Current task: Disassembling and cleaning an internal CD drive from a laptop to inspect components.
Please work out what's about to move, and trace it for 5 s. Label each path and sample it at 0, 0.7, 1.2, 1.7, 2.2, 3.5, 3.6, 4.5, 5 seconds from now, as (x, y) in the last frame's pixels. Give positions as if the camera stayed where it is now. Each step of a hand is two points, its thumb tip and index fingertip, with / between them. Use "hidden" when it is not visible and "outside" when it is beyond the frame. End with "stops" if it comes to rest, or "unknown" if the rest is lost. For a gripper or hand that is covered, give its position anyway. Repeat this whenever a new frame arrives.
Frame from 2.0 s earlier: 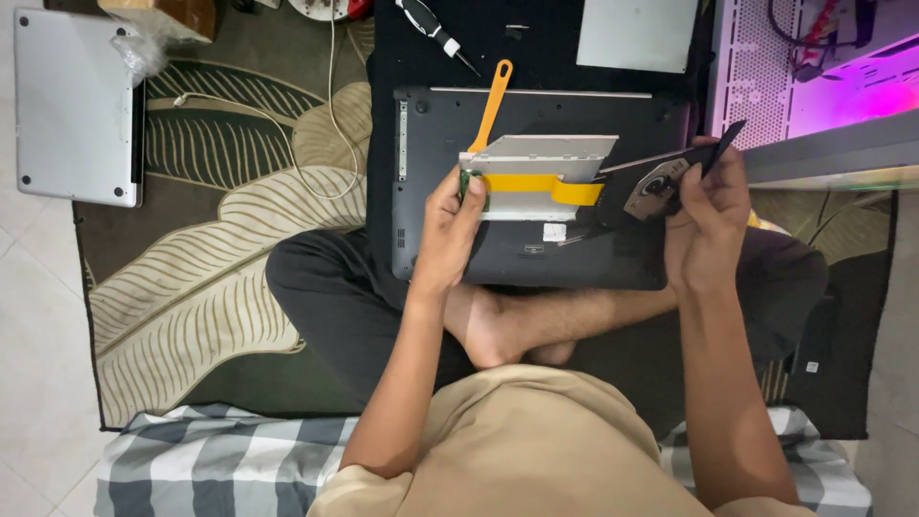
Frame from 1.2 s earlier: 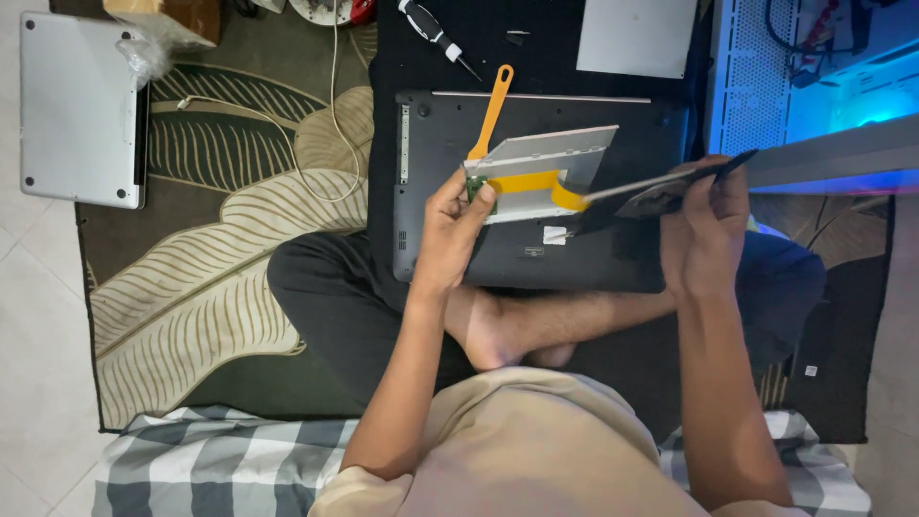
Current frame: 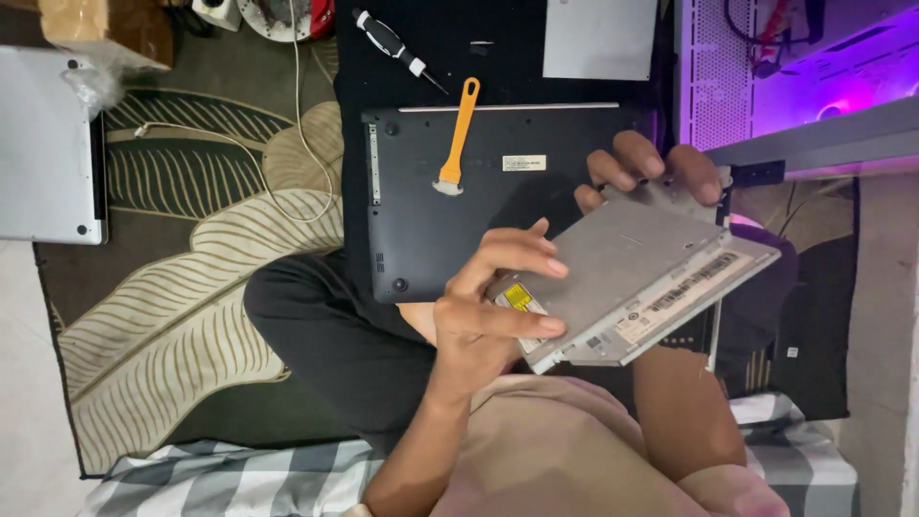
opened laptop CD drive with yellow ribbon cable: (639, 276) (638, 272) (649, 280) (663, 298) (661, 293) (538, 197) (538, 200) stops
left hand: (538, 340)/(563, 334) (536, 315)/(553, 322) (544, 327)/(558, 332) (556, 344)/(568, 350) (558, 340)/(572, 347) (475, 209)/(432, 147) (477, 209)/(435, 149) (494, 223)/(437, 154) (492, 224)/(440, 160)
right hand: (720, 196)/(710, 199) (726, 174)/(707, 194) (734, 187)/(725, 192) (722, 234)/(739, 197) (726, 242)/(735, 212) (626, 171)/(639, 146) (631, 172)/(644, 147) (631, 183)/(650, 141) (626, 185)/(644, 150)

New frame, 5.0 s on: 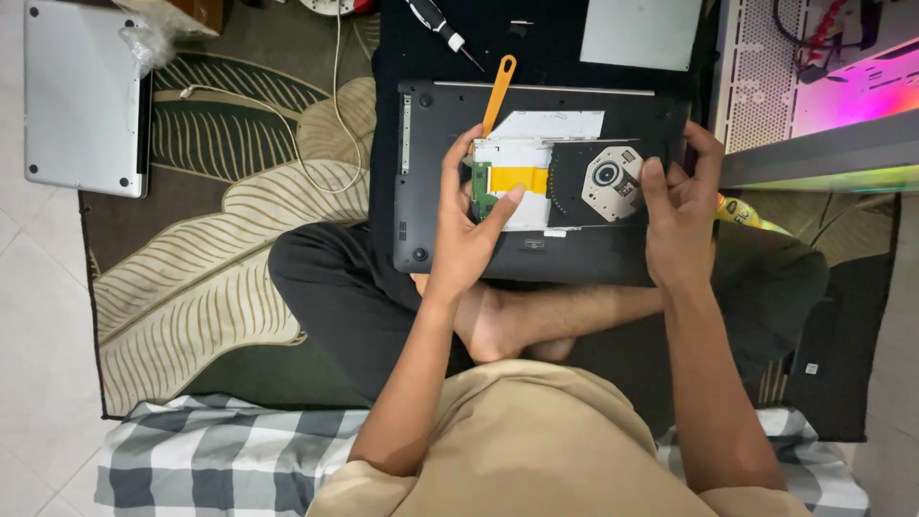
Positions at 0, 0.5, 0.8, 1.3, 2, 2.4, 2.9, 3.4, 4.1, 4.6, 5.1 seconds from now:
opened laptop CD drive with yellow ribbon cable: (567, 178) (570, 180) (573, 175) (572, 175) (579, 174) (581, 185) (583, 188) (581, 182) (572, 176) stops
left hand: (518, 190)/(473, 123) (519, 192)/(472, 122) (520, 194)/(471, 122) (517, 187)/(452, 109) (557, 232)/(526, 162) (565, 270)/(517, 136) (569, 283)/(534, 145) (560, 283)/(514, 134) (529, 202)/(481, 120) stops
right hand: (656, 165)/(678, 131) (668, 170)/(696, 132) (678, 157)/(699, 126) (673, 163)/(669, 133) (653, 178)/(693, 123) (664, 185)/(693, 131) (655, 187)/(676, 130) (657, 186)/(682, 130) (654, 173)/(684, 121) (652, 180)/(681, 124) (645, 174)/(674, 124)

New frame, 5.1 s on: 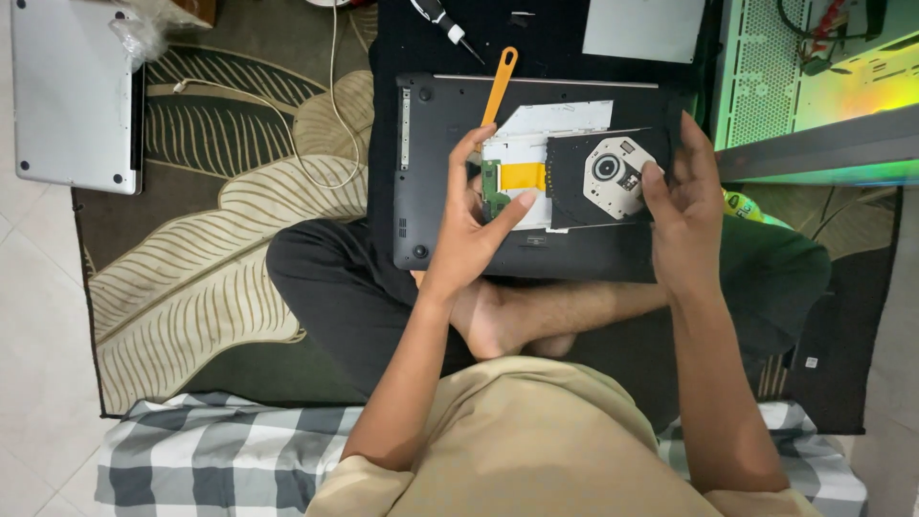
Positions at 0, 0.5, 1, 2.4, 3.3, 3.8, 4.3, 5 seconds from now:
opened laptop CD drive with yellow ribbon cable: (572, 172) (570, 172) (566, 169) (566, 179) (563, 181) (558, 180) (568, 189) (591, 161)
left hand: (531, 196)/(486, 119) (531, 200)/(485, 119) (526, 194)/(478, 116) (505, 164)/(475, 162) (510, 164)/(475, 166) (513, 176)/(472, 170) (553, 179)/(492, 156) (529, 163)/(528, 125)
right hand: (650, 169)/(679, 118) (647, 166)/(679, 112) (645, 161)/(675, 104) (635, 169)/(688, 116) (627, 168)/(669, 119) (624, 167)/(675, 122) (659, 159)/(725, 89) (633, 170)/(638, 149)

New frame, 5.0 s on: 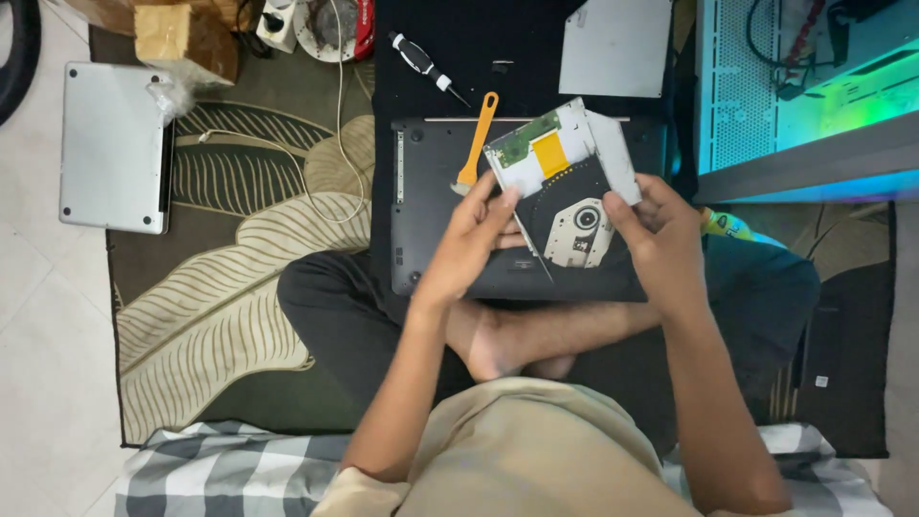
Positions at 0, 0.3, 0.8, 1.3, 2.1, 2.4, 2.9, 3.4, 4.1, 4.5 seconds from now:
opened laptop CD drive with yellow ribbon cable: (566, 191) (553, 184) (546, 181) (534, 178) (537, 183) (539, 185) (528, 178) (518, 180) (514, 186) (515, 189)
left hand: (510, 194)/(510, 160) (494, 191)/(493, 158) (483, 187)/(489, 152) (519, 197)/(482, 139) (526, 217)/(488, 143) (523, 218)/(491, 145) (519, 211)/(492, 152) (470, 178)/(448, 144) (454, 171)/(439, 139) (455, 174)/(442, 143)
right hand: (600, 197)/(607, 178) (607, 209)/(627, 185) (592, 226)/(609, 212) (576, 228)/(593, 217) (574, 151)/(581, 153) (573, 145)/(583, 150) (573, 107)/(579, 99) (572, 202)/(593, 156) (577, 212)/(586, 201) (587, 212)/(583, 199)

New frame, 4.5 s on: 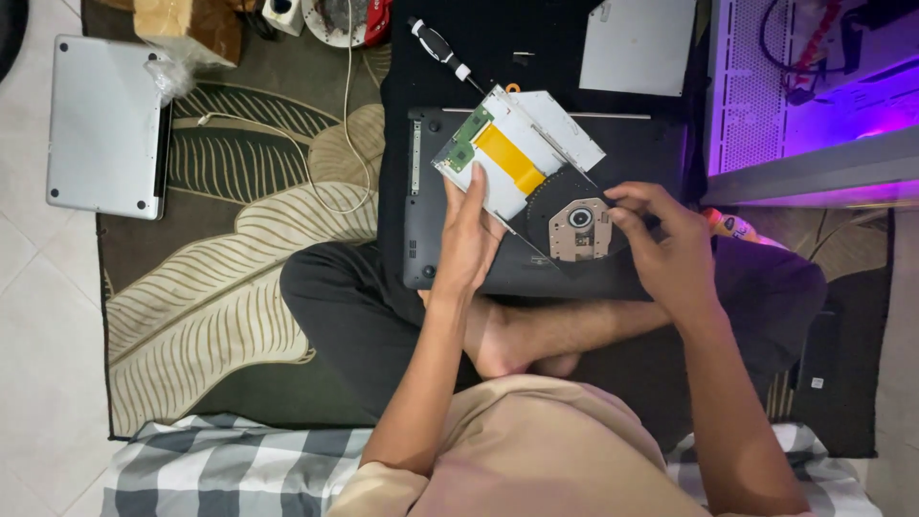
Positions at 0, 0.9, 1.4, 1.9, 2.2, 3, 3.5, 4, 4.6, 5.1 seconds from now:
opened laptop CD drive with yellow ribbon cable: (537, 184) (539, 189) (533, 185) (526, 181) (523, 178) (518, 176) (510, 170) (559, 212) stops
left hand: (476, 167)/(461, 134) (470, 167)/(460, 135) (468, 168)/(470, 138) (541, 218)/(480, 146) (522, 198)/(477, 151) (532, 202)/(474, 144) (509, 182)/(480, 146) (489, 212)/(504, 180) (528, 232)/(498, 192) (501, 197)/(502, 196)
right hand: (612, 209)/(608, 196) (618, 218)/(614, 201) (603, 207)/(604, 192) (599, 207)/(595, 194) (595, 200)/(589, 187) (564, 143)/(570, 116) (582, 204)/(582, 184) (631, 183)/(640, 135) (661, 179)/(657, 138) (642, 186)/(646, 141)

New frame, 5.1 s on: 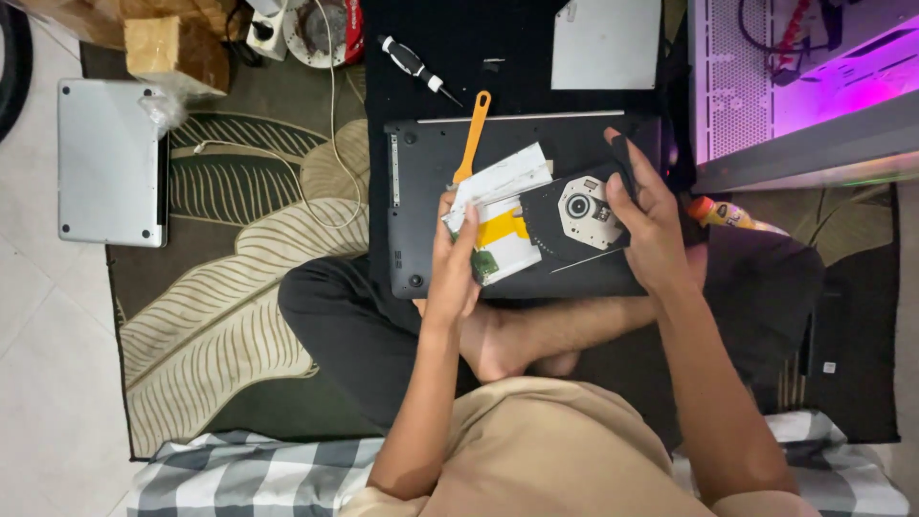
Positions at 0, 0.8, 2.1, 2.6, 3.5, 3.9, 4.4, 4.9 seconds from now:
opened laptop CD drive with yellow ribbon cable: (534, 214) (534, 221) (523, 211) (520, 213) (551, 184) (547, 188) (542, 190) (544, 201)
left hand: (468, 200)/(472, 199) (484, 213)/(480, 188) (438, 196)/(486, 176) (430, 201)/(477, 197) (525, 257)/(503, 180) (529, 255)/(507, 182) (529, 253)/(501, 178) (520, 231)/(507, 180)
right hand: (607, 180)/(609, 135) (583, 180)/(575, 126) (570, 172)/(564, 134) (566, 178)/(559, 134) (627, 160)/(646, 115) (616, 166)/(619, 119) (589, 178)/(597, 123) (595, 184)/(597, 151)

